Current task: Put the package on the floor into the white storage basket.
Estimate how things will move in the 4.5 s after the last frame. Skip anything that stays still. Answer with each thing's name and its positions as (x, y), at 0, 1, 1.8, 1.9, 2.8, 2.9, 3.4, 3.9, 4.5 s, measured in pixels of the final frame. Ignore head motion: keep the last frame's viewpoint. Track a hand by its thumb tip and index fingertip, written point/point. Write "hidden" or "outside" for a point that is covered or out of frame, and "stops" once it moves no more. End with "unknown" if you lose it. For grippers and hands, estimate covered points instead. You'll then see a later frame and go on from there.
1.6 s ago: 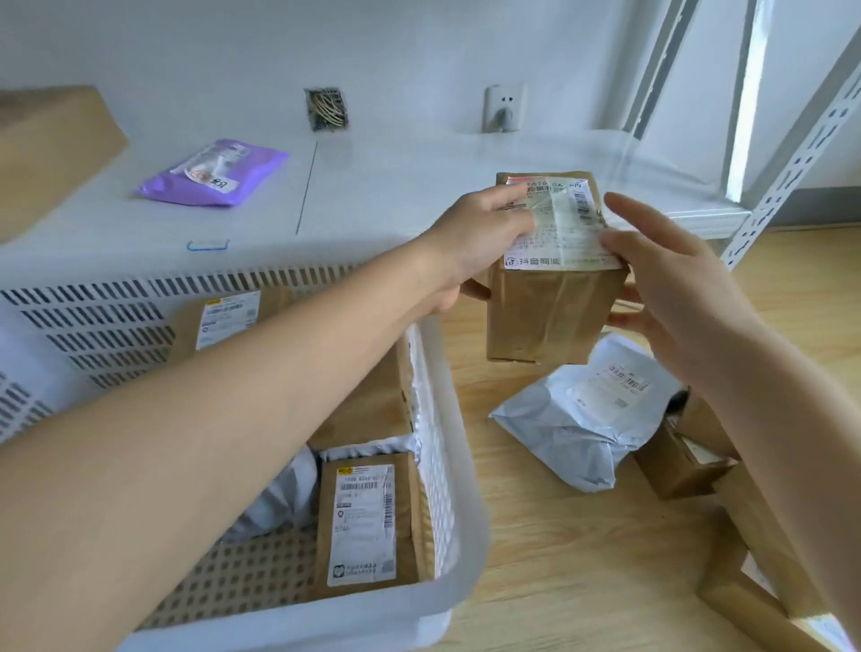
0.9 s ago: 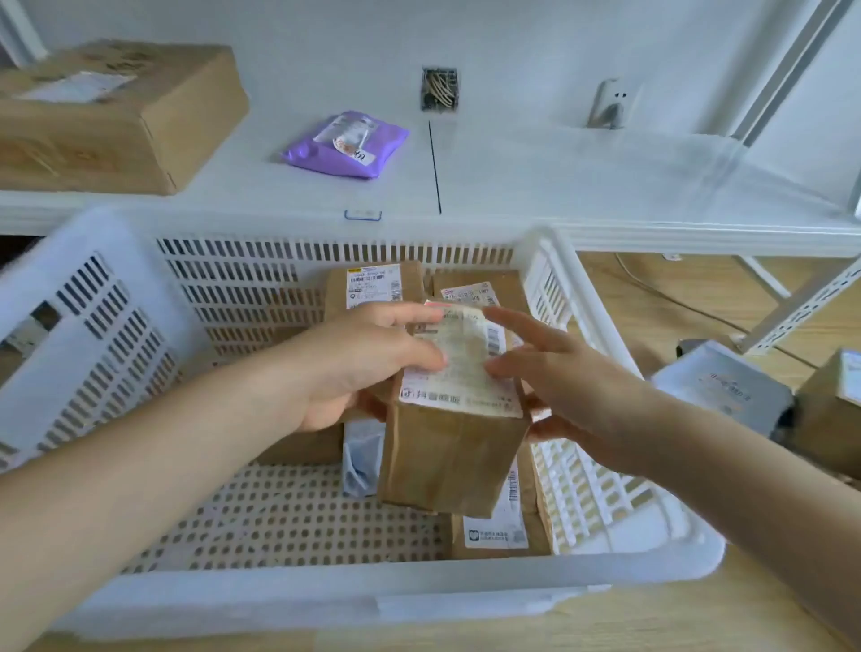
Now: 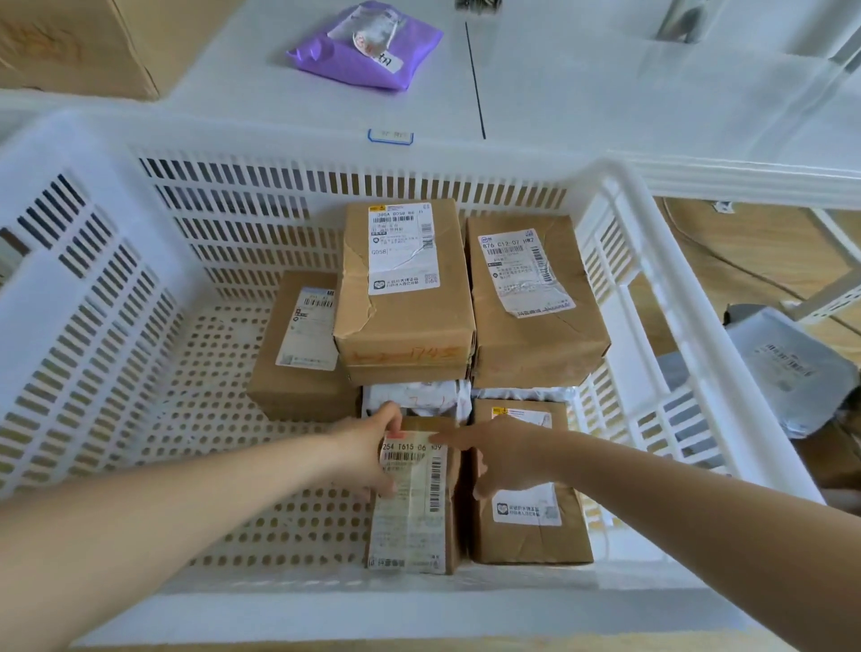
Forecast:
small taped cardboard box with red-logo label: (414, 497) (441, 469) stops
grey plastic mailer bag: (780, 370) (780, 370) (780, 370) (780, 370) (741, 394) (739, 391) outside outside (662, 65)
left hand: (400, 490)/(400, 439) (478, 404)/(465, 405) (848, 296)/(852, 270) (841, 301)/(838, 279) (727, 382)/(719, 341) (741, 394)/(727, 347) (856, 322)/(858, 272) outside outside
right hand: (466, 490)/(426, 430) (576, 369)/(536, 364) outside outside (775, 403)/(785, 382) (775, 401)/(781, 380) outside outside (735, 57)/outside

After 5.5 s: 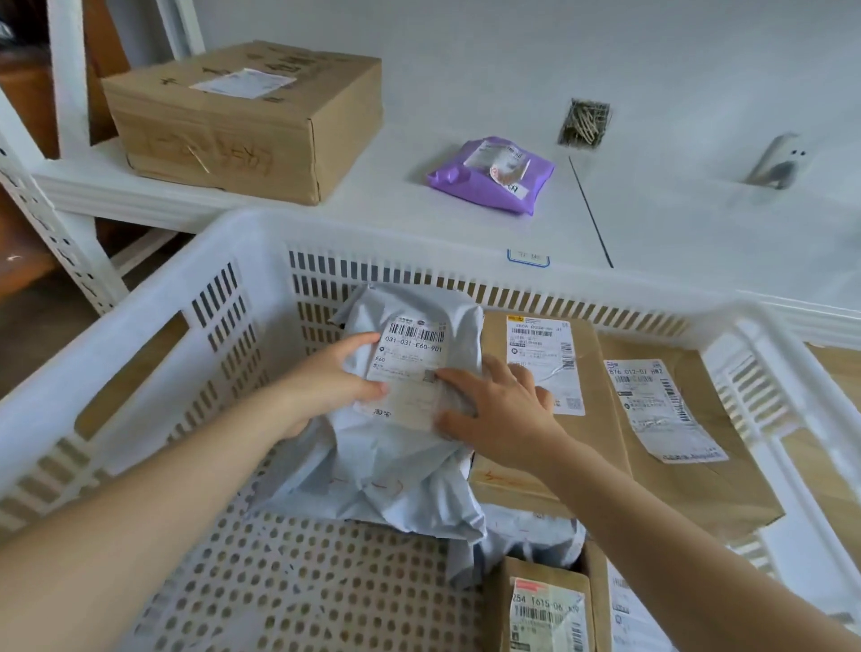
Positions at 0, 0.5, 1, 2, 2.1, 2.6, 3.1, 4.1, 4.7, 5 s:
grey plastic mailer bag: (390, 410) (399, 417) (434, 419) stops
cardboard box with yellow tape over its label: outside outside outside outside outside outside outside outside (600, 601) (476, 612)
left hand: (392, 386)/(385, 326) (409, 393)/(396, 328) (463, 345)/(457, 317) outside outside outside outside outside (685, 554)/(668, 469) (489, 623)/(513, 522)
right hand: (435, 411)/(432, 361) (455, 424)/(450, 377) (591, 409)/(578, 382) outside outside outside outside outside (705, 567)/(646, 463) (548, 636)/(504, 513)

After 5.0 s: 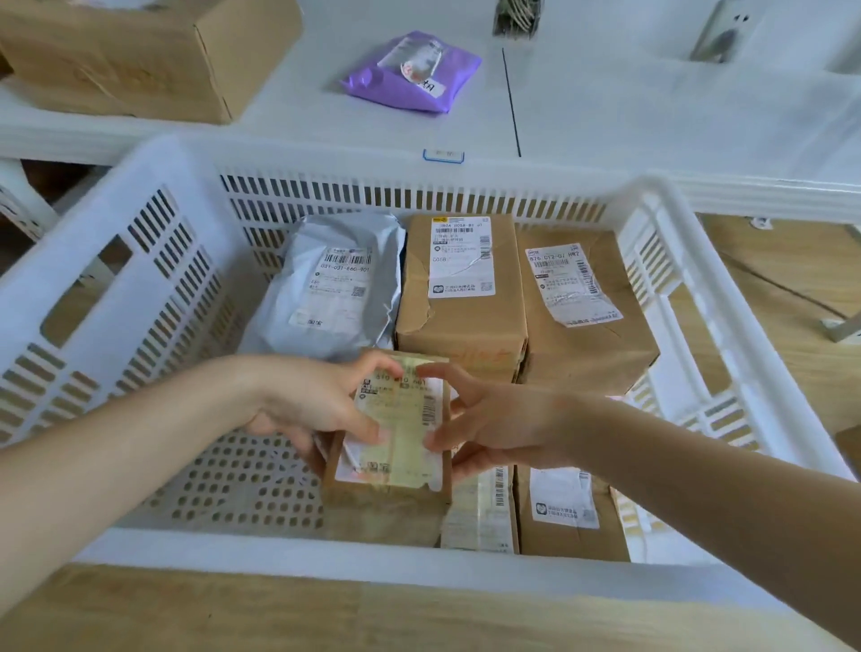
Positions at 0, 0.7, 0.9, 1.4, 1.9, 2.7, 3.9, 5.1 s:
cardboard box with yellow tape over its label: (390, 450) (400, 488) (397, 486) (399, 475) stops
small cardboard box with blue-logo label: outside outside outside outside outside outside outside (308, 453)
left hand: (384, 446)/(413, 380) (362, 499)/(395, 450) (355, 493)/(397, 456) (538, 350)/(523, 369) outside outside outside (289, 453)/(323, 402)
right hand: (427, 449)/(404, 374) (443, 469)/(415, 437) (459, 468)/(425, 439) (653, 324)/(629, 324) outside outside outside (347, 449)/(318, 391)

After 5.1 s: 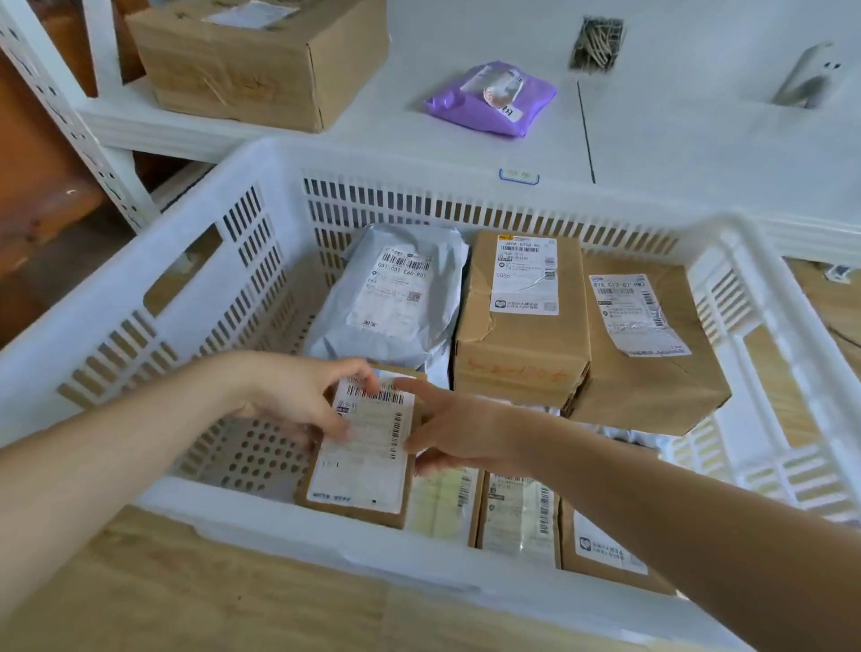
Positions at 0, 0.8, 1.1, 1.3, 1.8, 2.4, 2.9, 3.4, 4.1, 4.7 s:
small cardboard box with blue-logo label: (363, 448) (365, 466) stops
small cardboard box with blue-logo label: outside outside outside outside outside outside outside outside outside (644, 295)
left hand: (346, 444)/(382, 400) (391, 438)/(389, 443) (507, 375)/(497, 388) (616, 332)/(605, 342) outside outside outside outside outside (628, 233)/(684, 198)
right hand: (403, 449)/(378, 388) (485, 451)/(459, 453) (646, 410)/(607, 414) (840, 388)/(774, 377) outside outside outside outside outside (692, 266)/(690, 193)

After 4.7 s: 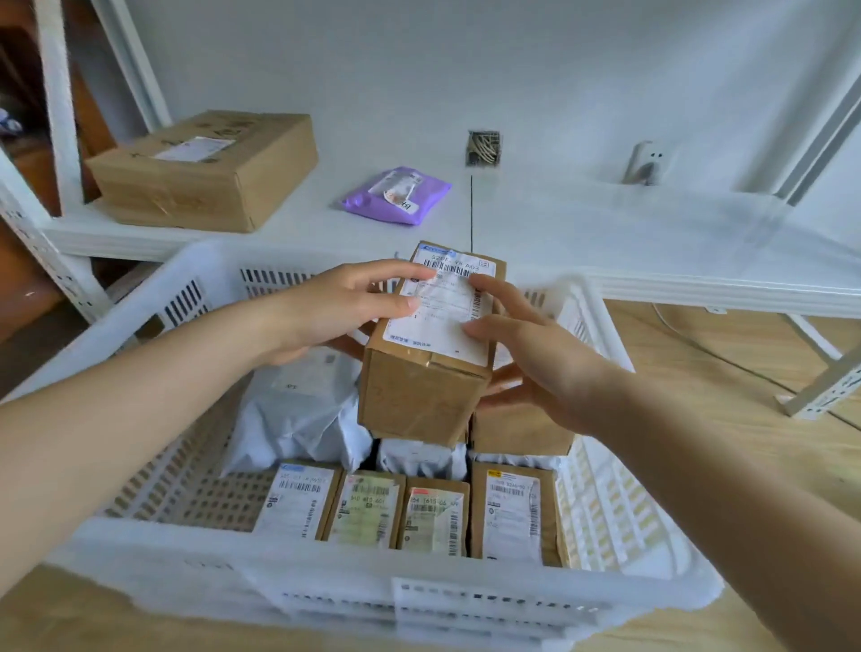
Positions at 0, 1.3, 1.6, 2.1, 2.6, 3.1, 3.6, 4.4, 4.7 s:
small cardboard box with blue-logo label: (433, 343) (212, 517) (221, 505) stops
left hand: (420, 303)/(446, 279) (174, 501)/(237, 467) (206, 477)/(217, 477) (381, 396)/(377, 402) (686, 369)/(675, 376) outside outside/(859, 601) outside outside
right hand: (464, 321)/(457, 275) (270, 491)/(274, 498) (314, 474)/(311, 480) (493, 405)/(492, 399) outside outside outside outside outside

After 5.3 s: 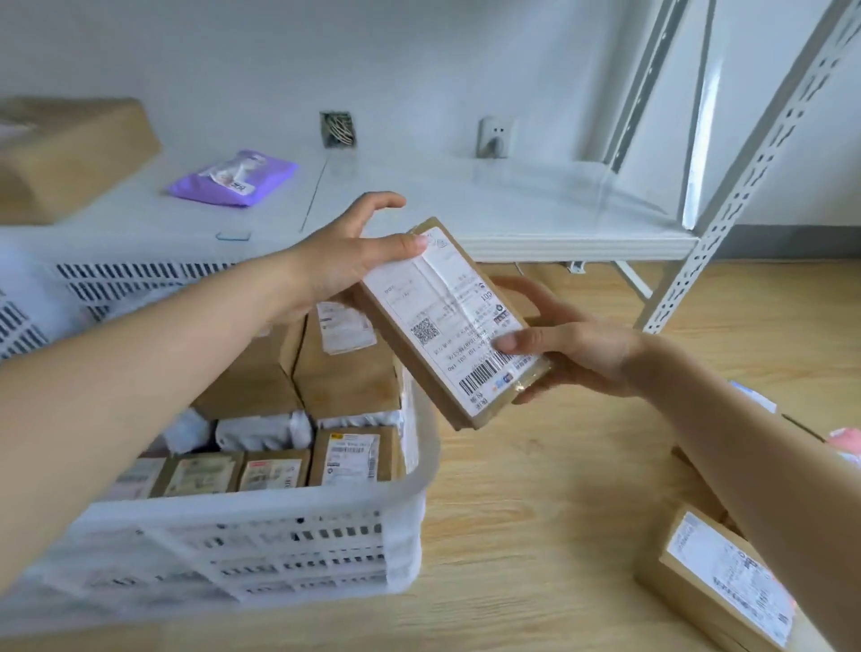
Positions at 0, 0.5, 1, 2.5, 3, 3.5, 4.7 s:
slim cardboard box with white QR-code label: (451, 323) (209, 294) (128, 324) (74, 372) (84, 412) (6, 408) hidden
left hand: (425, 240)/(416, 205) (126, 271)/(176, 259) (83, 332)/(124, 250) (48, 387)/(74, 344) unknown
right hand: (495, 351)/(481, 287) (241, 266)/(317, 215) (180, 286)/(219, 248) (65, 391)/(105, 362) (88, 411)/(102, 403) (19, 427)/(41, 437) (633, 383)/(639, 422)

